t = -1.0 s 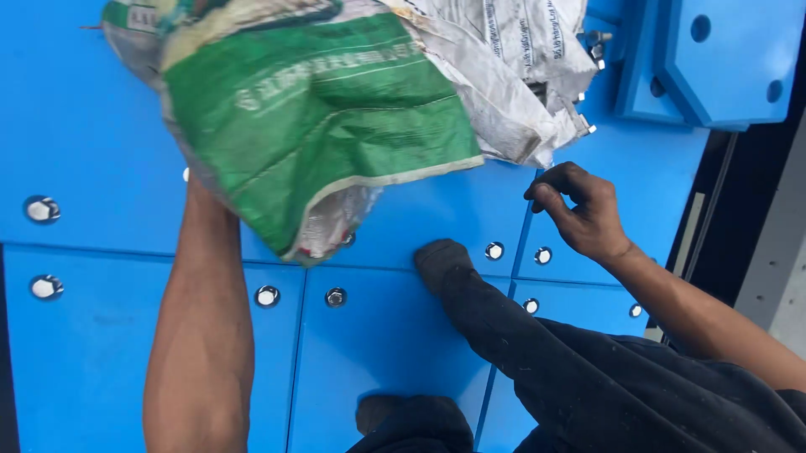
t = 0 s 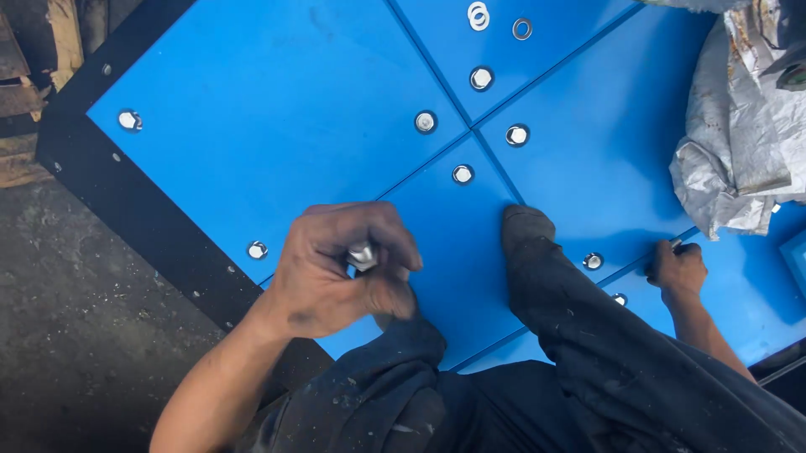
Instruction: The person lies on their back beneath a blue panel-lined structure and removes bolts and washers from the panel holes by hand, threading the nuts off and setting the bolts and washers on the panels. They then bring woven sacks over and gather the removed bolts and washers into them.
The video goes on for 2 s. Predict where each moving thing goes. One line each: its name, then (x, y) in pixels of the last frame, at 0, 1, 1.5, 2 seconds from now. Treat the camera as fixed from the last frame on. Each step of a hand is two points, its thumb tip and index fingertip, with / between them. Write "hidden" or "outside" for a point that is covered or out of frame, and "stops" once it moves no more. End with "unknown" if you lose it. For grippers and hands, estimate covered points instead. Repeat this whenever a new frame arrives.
silver hex bolt: (361, 257) (532, 218) (483, 207) (492, 206)
silver hex bolt: (676, 245) (580, 257) (536, 189) (528, 175)
left hand: (396, 314)/(407, 268) (539, 229)/(539, 212) (480, 218)/(470, 207) (486, 231)/(478, 207)
right hand: (665, 242)/(674, 254) (590, 285)/(587, 260) (543, 206)/(554, 191) (739, 308)/(734, 296)

